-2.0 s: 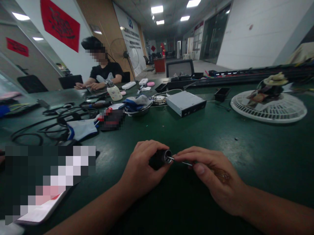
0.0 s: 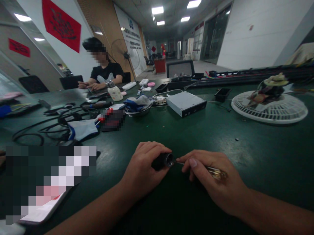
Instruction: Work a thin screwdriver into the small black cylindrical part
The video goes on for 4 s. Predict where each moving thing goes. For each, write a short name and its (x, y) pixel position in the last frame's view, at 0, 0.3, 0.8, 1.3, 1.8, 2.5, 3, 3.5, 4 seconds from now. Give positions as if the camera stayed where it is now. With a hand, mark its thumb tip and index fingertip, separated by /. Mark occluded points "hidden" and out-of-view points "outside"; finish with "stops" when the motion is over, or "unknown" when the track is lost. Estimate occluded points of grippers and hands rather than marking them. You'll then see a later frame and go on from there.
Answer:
small black cylindrical part: (163, 161) (164, 161) (163, 160) (162, 159) (164, 161) (158, 153) (154, 149) (163, 167) (161, 174)
thin screwdriver with amber handle: (202, 168) (202, 170) (199, 176) (205, 166) (201, 172) (200, 169) (184, 172) (192, 160) (190, 159)
left hand: (166, 162)/(171, 154) (166, 162)/(171, 154) (165, 163)/(171, 153) (164, 160)/(170, 153) (165, 159)/(173, 153) (161, 155)/(164, 147) (159, 151)/(159, 144) (164, 165)/(172, 157) (166, 166)/(173, 163)
right hand: (188, 161)/(185, 175) (187, 164)/(184, 179) (184, 172)/(183, 187) (198, 158)/(191, 172) (186, 168)/(185, 180) (185, 174)/(182, 181) (182, 186)/(178, 185) (188, 171)/(183, 169) (191, 167)/(181, 166)

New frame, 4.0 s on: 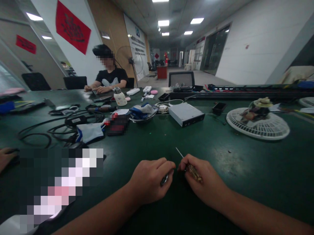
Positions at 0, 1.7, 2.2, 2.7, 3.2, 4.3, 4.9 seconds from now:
small black cylindrical part: (164, 179) (177, 234) (169, 165) (173, 170) (172, 170) (164, 165) (165, 165)
thin screwdriver with amber handle: (189, 166) (195, 160) (197, 160) (197, 160) (198, 161) (195, 178) (197, 181)
left hand: (169, 172)/(175, 169) (176, 192)/(183, 194) (166, 167)/(174, 161) (174, 174)/(183, 165) (172, 174)/(179, 169) (162, 167)/(168, 162) (163, 167)/(169, 163)
right hand: (190, 174)/(182, 172) (183, 168)/(188, 166) (185, 169)/(190, 167) (185, 170)/(190, 168) (184, 171)/(190, 168) (191, 175)/(178, 179) (193, 175)/(181, 183)

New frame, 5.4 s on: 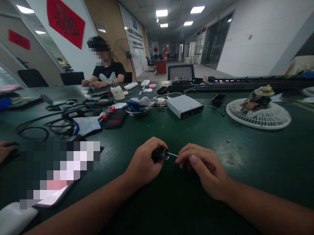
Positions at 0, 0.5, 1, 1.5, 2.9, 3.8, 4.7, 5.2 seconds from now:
small black cylindrical part: (161, 155) (161, 155) (162, 153) (162, 151) (162, 156) (159, 146) (165, 152) (167, 159)
thin screwdriver with amber handle: (192, 161) (192, 162) (191, 161) (191, 160) (193, 157) (196, 147) (194, 146) (192, 147)
small round metal disc: hidden hidden hidden hidden hidden (179, 161) (177, 153) (175, 160)
left hand: (160, 157)/(166, 151) (160, 157)/(167, 151) (161, 157)/(167, 148) (162, 157)/(166, 146) (161, 159)/(168, 152) (160, 151)/(164, 140) (165, 157)/(168, 144) (166, 162)/(172, 156)
right hand: (188, 157)/(176, 165) (189, 156)/(177, 166) (188, 157)/(177, 165) (188, 156)/(178, 164) (191, 147)/(183, 164) (184, 150)/(180, 148) (183, 155)/(188, 154) (179, 159)/(187, 156)

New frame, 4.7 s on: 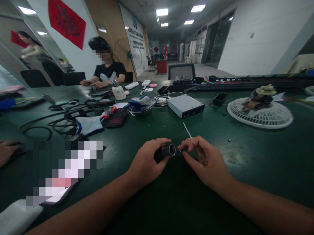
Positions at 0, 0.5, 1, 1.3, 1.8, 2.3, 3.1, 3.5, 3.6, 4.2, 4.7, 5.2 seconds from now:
small black cylindrical part: (167, 151) (169, 158) (170, 157) (161, 147) (162, 150) (163, 152) stops
thin screwdriver with amber handle: (196, 145) (194, 146) (193, 147) (195, 151) (194, 156) (193, 160) (194, 158) (195, 158) (194, 157) (195, 160) (193, 161) (195, 162)
small round metal disc: (179, 152) (177, 159) hidden hidden hidden hidden hidden hidden hidden hidden hidden hidden
left hand: (167, 155)/(170, 143) (169, 161)/(174, 155) (169, 160)/(174, 153) (162, 151)/(164, 143) (161, 154)/(165, 145) (162, 155)/(166, 147) (162, 155)/(167, 148) stops
right hand: (185, 153)/(190, 152) (181, 158)/(190, 154) (182, 153)/(181, 149) (199, 149)/(180, 146) (193, 152)/(178, 155) (192, 157)/(177, 160) (192, 154)/(178, 160) (192, 153)/(180, 161) (191, 154)/(179, 160) (191, 154)/(180, 162) (189, 159)/(179, 165) (189, 156)/(184, 167)

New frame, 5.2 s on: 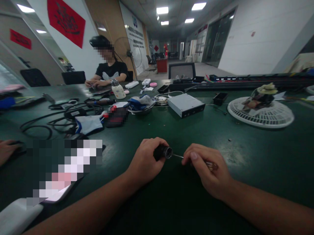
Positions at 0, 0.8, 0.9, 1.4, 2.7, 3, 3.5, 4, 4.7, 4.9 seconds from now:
small black cylindrical part: (164, 153) (164, 152) (163, 153) (164, 159) (160, 159) (161, 160) (161, 158) (156, 146) (166, 152) (168, 159)
thin screwdriver with amber handle: (195, 161) (194, 160) (192, 167) (195, 167) (188, 170) (190, 171) (196, 172) (183, 169) (193, 149) (194, 148)
small round metal disc: hidden hidden hidden hidden hidden hidden (168, 176) (169, 183) (176, 157) (176, 158)
left hand: (163, 155)/(168, 149) (163, 156)/(169, 150) (162, 157)/(169, 150) (165, 159)/(173, 155) (163, 157)/(175, 153) (163, 156)/(176, 152) (163, 155)/(175, 151) (156, 148)/(158, 136) (165, 155)/(171, 149) (171, 161)/(177, 155)
right hand: (189, 156)/(184, 166) (189, 158)/(183, 168) (187, 165)/(182, 174) (187, 166)/(184, 176) (180, 174)/(178, 179) (183, 173)/(182, 181) (185, 170)/(190, 183) (173, 182)/(171, 178) (181, 161)/(182, 158) (180, 160)/(182, 155)

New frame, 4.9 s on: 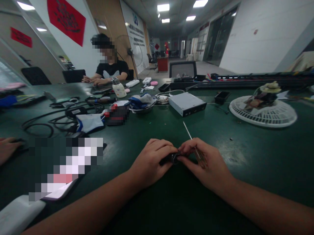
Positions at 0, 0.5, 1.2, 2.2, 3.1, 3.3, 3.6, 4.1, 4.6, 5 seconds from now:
small black cylindrical part: (170, 158) (172, 161) (159, 147) (163, 150) stops
thin screwdriver with amber handle: (195, 147) (192, 147) (191, 158) (192, 163) (190, 162) (192, 159) (193, 162) (190, 161) stops
left hand: (172, 160)/(178, 154) (173, 162)/(180, 156) (160, 148)/(163, 143) (162, 152)/(166, 147) (162, 152)/(166, 147) (162, 152)/(167, 147) (162, 153)/(168, 149) (161, 152)/(166, 148) (161, 151)/(168, 147) (160, 153)/(169, 147)
right hand: (182, 159)/(183, 154) (179, 158)/(180, 152) (189, 160)/(175, 157) (186, 161)/(176, 163) (185, 161)/(177, 166) (186, 158)/(179, 165) (186, 159)/(183, 169) (183, 160)/(178, 166) (184, 157)/(180, 167) (185, 155)/(181, 167)

